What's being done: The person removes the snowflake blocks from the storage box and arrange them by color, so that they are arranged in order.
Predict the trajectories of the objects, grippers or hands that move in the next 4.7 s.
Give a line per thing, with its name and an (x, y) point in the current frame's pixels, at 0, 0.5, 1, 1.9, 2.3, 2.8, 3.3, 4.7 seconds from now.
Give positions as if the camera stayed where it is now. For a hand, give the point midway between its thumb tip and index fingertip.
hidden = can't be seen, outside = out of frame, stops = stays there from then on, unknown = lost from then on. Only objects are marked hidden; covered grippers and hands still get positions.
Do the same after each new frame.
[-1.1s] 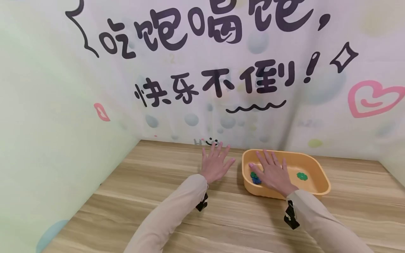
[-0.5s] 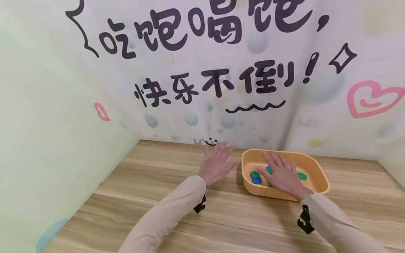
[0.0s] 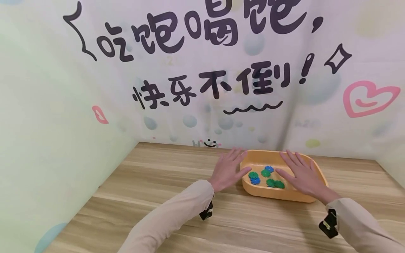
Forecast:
left hand: (248, 159) (270, 160) (289, 165) (286, 176) (283, 181) (281, 185) (281, 189) (286, 180)
right hand: (278, 160) (298, 162) (311, 163) (314, 166) stops

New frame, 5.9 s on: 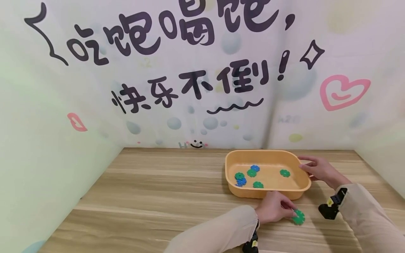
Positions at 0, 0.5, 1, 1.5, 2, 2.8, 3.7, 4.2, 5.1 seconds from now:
left hand: (296, 213) (296, 215) (297, 214) (295, 214) (295, 212) (257, 168) (257, 175) stops

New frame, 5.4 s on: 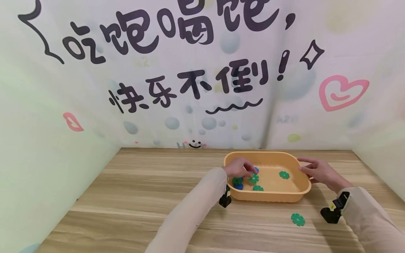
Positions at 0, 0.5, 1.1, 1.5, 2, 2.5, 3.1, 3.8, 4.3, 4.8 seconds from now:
green snowflake block: (254, 179) (256, 179) (270, 196) (278, 215) (287, 225) (286, 223) (283, 221) stops
left hand: (253, 176) (256, 176) (267, 192) (276, 210) (287, 221) (284, 219) (279, 219) (281, 217) (285, 208) (268, 179)

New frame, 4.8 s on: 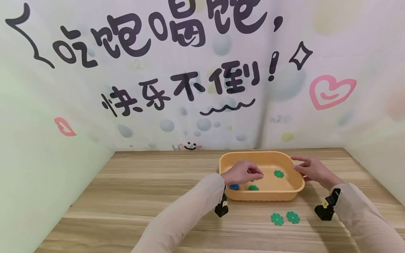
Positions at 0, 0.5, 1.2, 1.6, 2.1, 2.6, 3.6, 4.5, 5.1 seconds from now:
green snowflake block: (253, 188) (253, 188) (254, 187) (252, 187) (251, 180) (255, 187) (261, 221) stops
left hand: (262, 178) (259, 185) (254, 188) (251, 184) (251, 177) (253, 184) (262, 216) stops

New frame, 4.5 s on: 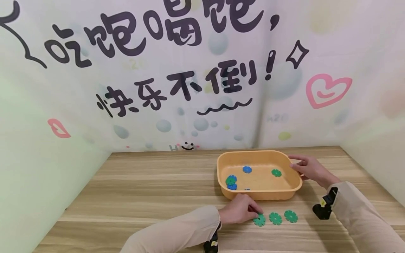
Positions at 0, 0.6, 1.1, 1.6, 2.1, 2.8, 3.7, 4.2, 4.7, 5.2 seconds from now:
green snowflake block: (230, 181) (230, 181) (230, 181) (230, 181) (230, 181) (231, 181) (234, 187) (240, 187) (243, 187) (248, 186)
left hand: (260, 214) (261, 214) (261, 212) (253, 192) (242, 175) (243, 176) (242, 182) (248, 182) (243, 187) (246, 187)

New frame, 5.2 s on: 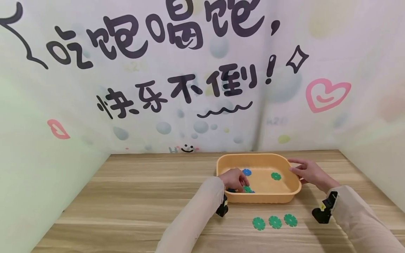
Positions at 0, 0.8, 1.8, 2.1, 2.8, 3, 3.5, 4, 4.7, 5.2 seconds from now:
green snowflake block: (247, 189) (252, 187) (252, 200) (251, 212) (243, 222) stops
left hand: (245, 190) (250, 184) (249, 196) (249, 207) (243, 217) (243, 218) (243, 219) (244, 218) (257, 185) (274, 172)

